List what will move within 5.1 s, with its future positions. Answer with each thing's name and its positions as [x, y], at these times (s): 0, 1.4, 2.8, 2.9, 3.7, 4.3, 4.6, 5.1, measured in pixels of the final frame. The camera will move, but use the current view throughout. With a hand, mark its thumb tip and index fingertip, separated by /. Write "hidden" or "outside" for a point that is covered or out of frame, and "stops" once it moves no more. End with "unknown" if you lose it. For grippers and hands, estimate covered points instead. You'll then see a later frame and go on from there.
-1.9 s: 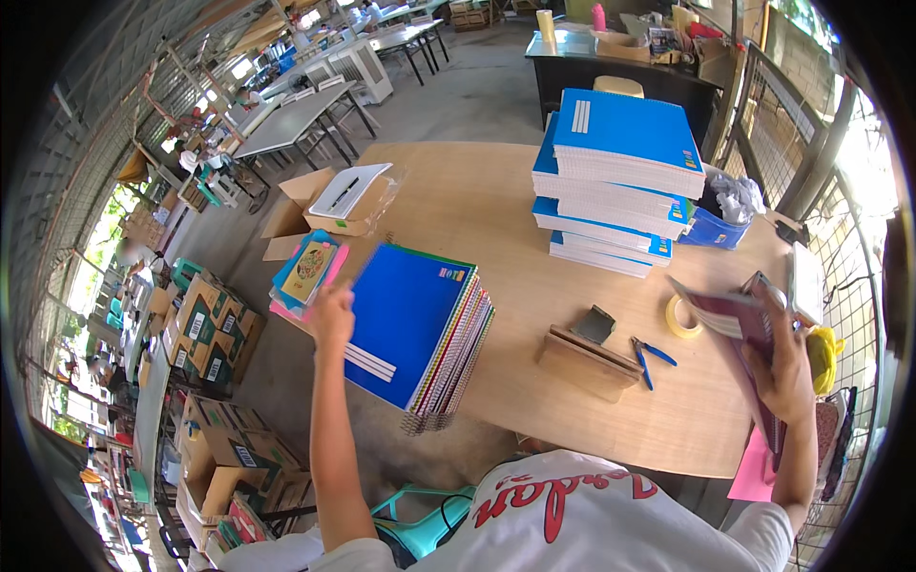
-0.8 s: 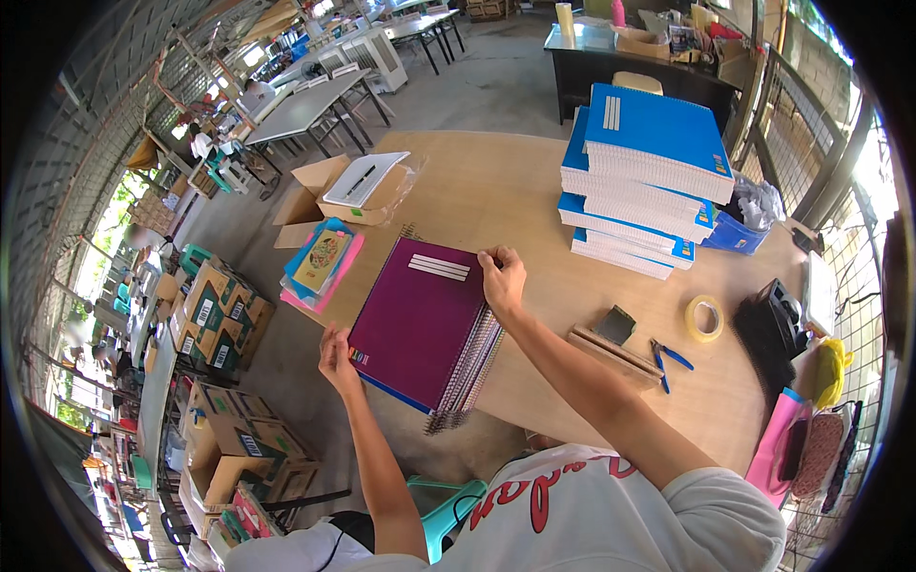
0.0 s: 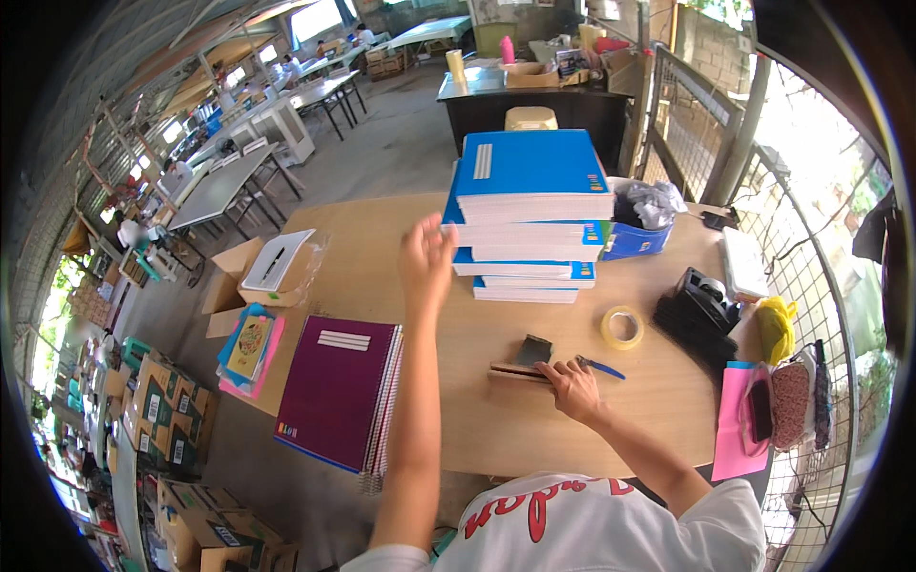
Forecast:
blue notebook: [530, 163] [461, 337] [535, 376] [537, 375] [537, 374] [538, 374] [537, 375] [533, 382]
black spiral binding coil: hidden hidden [675, 339] [679, 342] [668, 378] [661, 378] [665, 387] [643, 401]
left hand: [449, 231]/[433, 222] [433, 350]/[425, 334] [621, 382]/[614, 373] [621, 380]/[615, 371] [604, 383]/[607, 374] [603, 382]/[604, 374] [602, 383]/[601, 376] [596, 408]/[603, 398]
right hand: [553, 390]/[541, 367] [521, 341]/[525, 331] [663, 344]/[665, 337] [666, 342]/[666, 333] [630, 381]/[624, 369] [623, 387]/[622, 379] [623, 385]/[623, 374] [614, 393]/[611, 374]

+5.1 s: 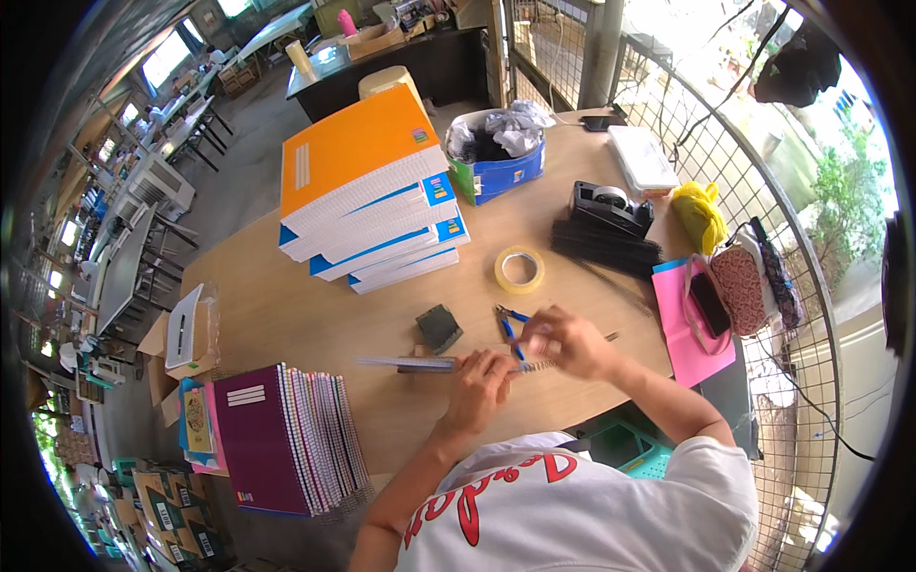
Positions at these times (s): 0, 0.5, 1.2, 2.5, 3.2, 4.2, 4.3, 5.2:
blue notebook: [438, 365] [446, 362] [450, 363] [457, 367] [462, 373] [470, 371] [482, 369] [488, 367]
blue-handled pliers: [511, 323] [511, 323] [511, 323] [511, 323] [511, 323] [511, 323] [511, 323] [417, 304]
dark green rubber pad: [438, 327] [463, 306] [526, 334] [486, 344] [439, 344] [433, 326] [432, 312] [440, 311]
black spiral binding coil: [564, 353] [557, 363] [565, 364] [548, 366] [504, 370] [502, 373] [507, 365] [512, 358]
left hand: [514, 373]/[516, 361] [524, 367]/[512, 361] [517, 375]/[499, 345] [448, 365]/[405, 350] [446, 364]/[399, 342] [419, 357]/[397, 344] [421, 359]/[401, 344] [426, 350]/[410, 324]
right hand: [527, 354]/[517, 333] [475, 336]/[454, 317] [536, 351]/[524, 338] [487, 346]/[469, 339] [450, 344]/[440, 340] [432, 333]/[430, 323] [439, 329]/[436, 309] [434, 329]/[419, 319]

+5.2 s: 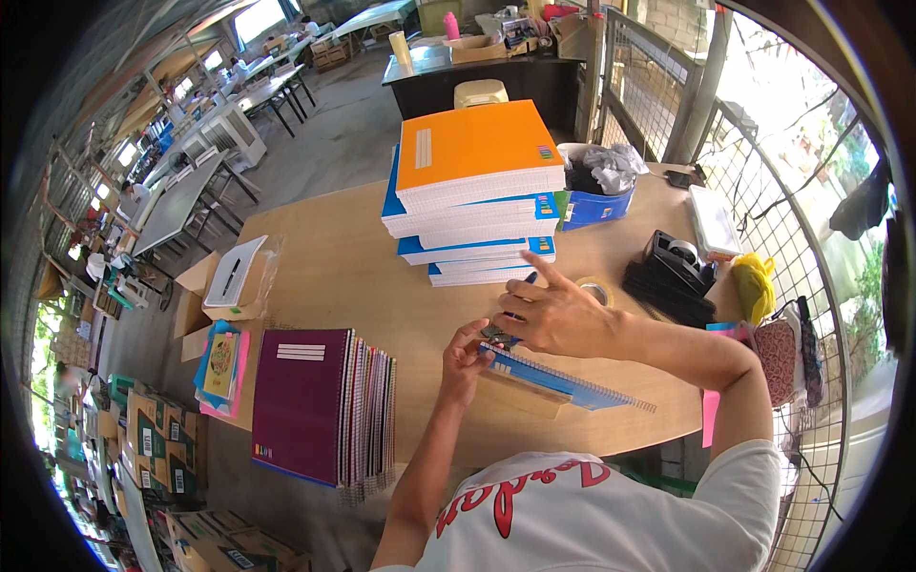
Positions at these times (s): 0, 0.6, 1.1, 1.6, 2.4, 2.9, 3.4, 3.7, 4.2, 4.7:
blue notebook: [551, 380] [559, 377] [465, 327] [300, 395] stops
orange notebook: [475, 144] [475, 144] [475, 144] [475, 144] [475, 144] [464, 145] [464, 141] [471, 136] [475, 135] [460, 125]
slotted wooden stand: [522, 396] [522, 396] [522, 396] [522, 396] [507, 371] [517, 353] [531, 348] stops
blue-handled pliers: [515, 305] [527, 335] [629, 338] [620, 354] stops
black spiral binding coil: [567, 379] [570, 368] [532, 261] [343, 403] stops
left hand: [496, 353]/[486, 325] [501, 348]/[475, 317] [380, 361]/[376, 326] [249, 391]/[243, 376] [329, 230]/[322, 220] [400, 171]/[383, 172] [531, 179]/[561, 161] [530, 177]/[559, 163] [533, 179]/[553, 161] [500, 125]/[487, 73]
right hand: [523, 331]/[512, 319] [539, 341]/[535, 323] [626, 348]/[630, 337] [619, 363]/[622, 346] [542, 388]/[543, 355] [548, 372]/[546, 344] [554, 379]/[551, 337] [563, 378]/[564, 336] [578, 366]/[580, 321] [561, 58]/[537, 111]

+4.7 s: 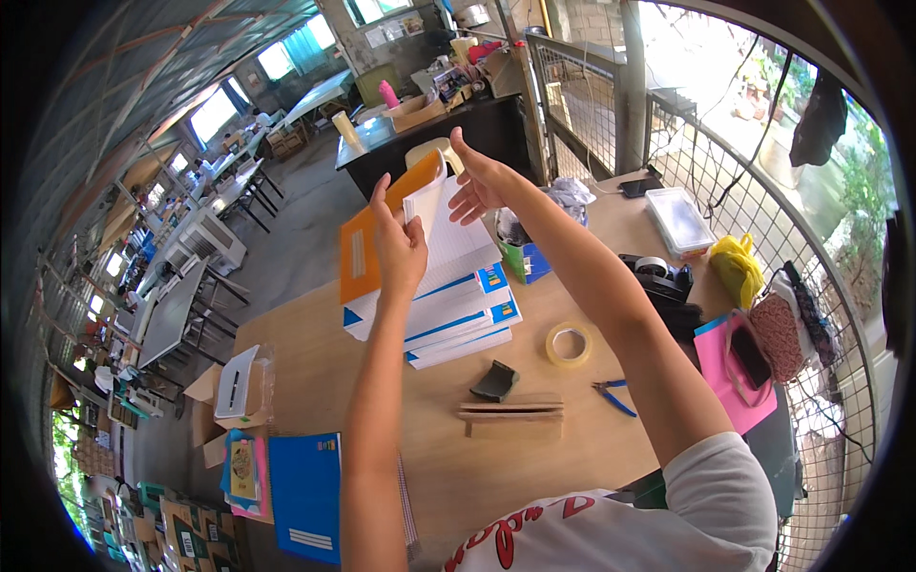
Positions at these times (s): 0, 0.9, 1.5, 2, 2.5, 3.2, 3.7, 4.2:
orange notebook: [381, 232] [380, 246] [423, 286] [429, 402] [493, 405] [496, 422] stops
black spiral binding coil: hidden hidden hidden hidden hidden hidden [634, 334] [622, 377]
left hand: [417, 219]/[388, 174] [409, 229]/[363, 194] [370, 340]/[347, 315] [416, 406]/[399, 385] [459, 419]/[443, 394] [561, 423]/[554, 392] [576, 399]/[565, 386] [562, 408]/[564, 402]
right hand: [457, 129]/[457, 184] [444, 144]/[456, 197] [496, 284]/[491, 261] [483, 398]/[470, 386] [537, 408]/[533, 392] [622, 357]/[626, 342] [636, 342]/[630, 333] [612, 380]/[595, 369]

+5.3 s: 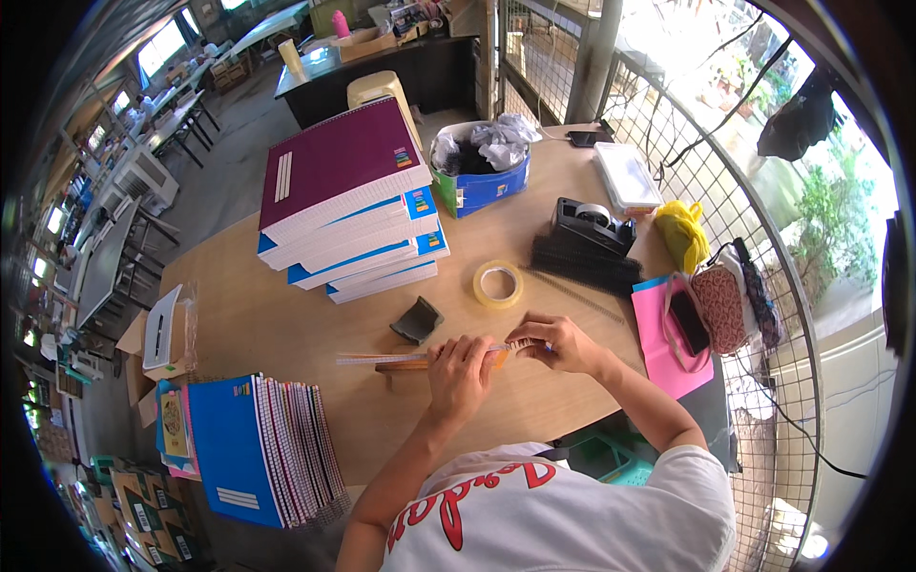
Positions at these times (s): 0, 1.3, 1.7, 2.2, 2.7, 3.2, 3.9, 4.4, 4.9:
orange notebook: [421, 360] [418, 362] [418, 359] [420, 361] [428, 364] [435, 363] [434, 366] [438, 370] [423, 363]
dark green rubber pad: [417, 320] [508, 310] [510, 348] [495, 333] [479, 352] [458, 326] [419, 340] [401, 329] [391, 328]
black spiral binding coil: [551, 347] [534, 349] [541, 365] [525, 357] [502, 370] [484, 361] [465, 360] [437, 374] [432, 357]
left hand: [495, 351]/[493, 346] [483, 364]/[473, 359] [487, 365]/[472, 353] [488, 366]/[463, 328] [434, 363]/[397, 351] [428, 361]/[392, 353] [423, 361]/[380, 347] [367, 352]/[349, 339] [371, 353]/[349, 337]
right hand: [521, 351]/[515, 343] [517, 324]/[495, 320] [520, 346]/[507, 332] [502, 345]/[485, 335] [501, 345]/[474, 339] [463, 344]/[453, 335] [427, 329]/[414, 335] [408, 342]/[399, 336] [405, 339]/[400, 325]

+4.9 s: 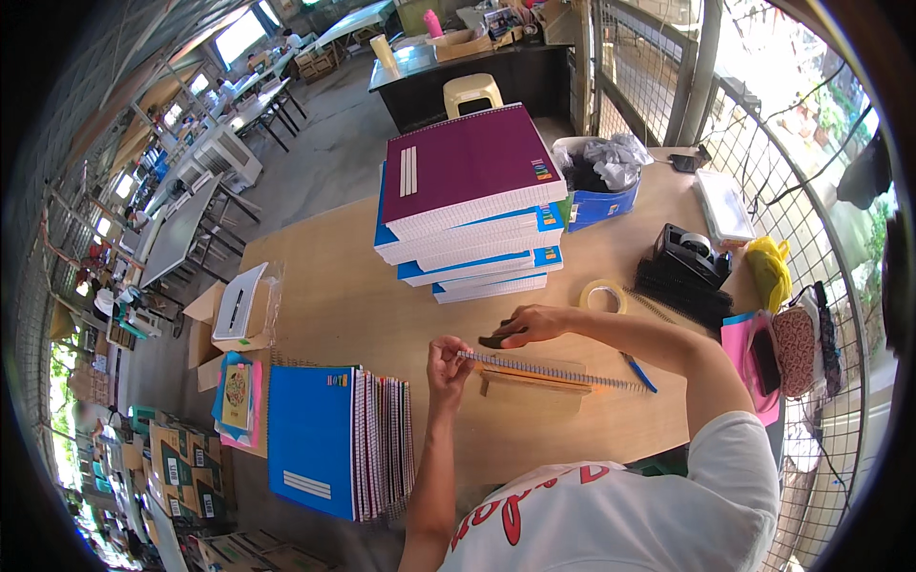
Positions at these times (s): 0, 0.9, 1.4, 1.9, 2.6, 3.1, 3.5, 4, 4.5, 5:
orange notebook: [530, 375] [546, 371] [554, 372] [522, 363] [309, 433] [306, 442] stops
purple unbound notebook: [467, 160] [467, 160] [467, 160] [467, 160] [467, 160] [467, 160] [467, 160] [461, 150] [493, 204] [457, 340]
blue-handled pliers: [638, 372] [480, 317] [480, 352] [550, 363] [340, 361] [348, 366] [607, 347] [636, 378] stops
black spiral binding coil: [550, 372] [554, 365] [533, 350] [501, 329] [353, 444] [349, 454] stops
left hand: [477, 359]/[455, 340] [482, 356]/[469, 332] [489, 356]/[467, 327] [481, 375]/[432, 353] [258, 433]/[252, 423] [266, 454]/[243, 438] [378, 196]/[359, 203] [400, 174]/[377, 166] [410, 270]/[373, 247] [437, 355]/[425, 330]
right hand: [510, 349]/[503, 333] [498, 337]/[480, 329] [502, 356]/[496, 344] [535, 356]/[533, 313] [347, 381]/[348, 355] [365, 377]/[368, 347] [600, 351]/[610, 331] [592, 341]/[600, 310] [600, 232]/[598, 192] [510, 363]/[513, 352]

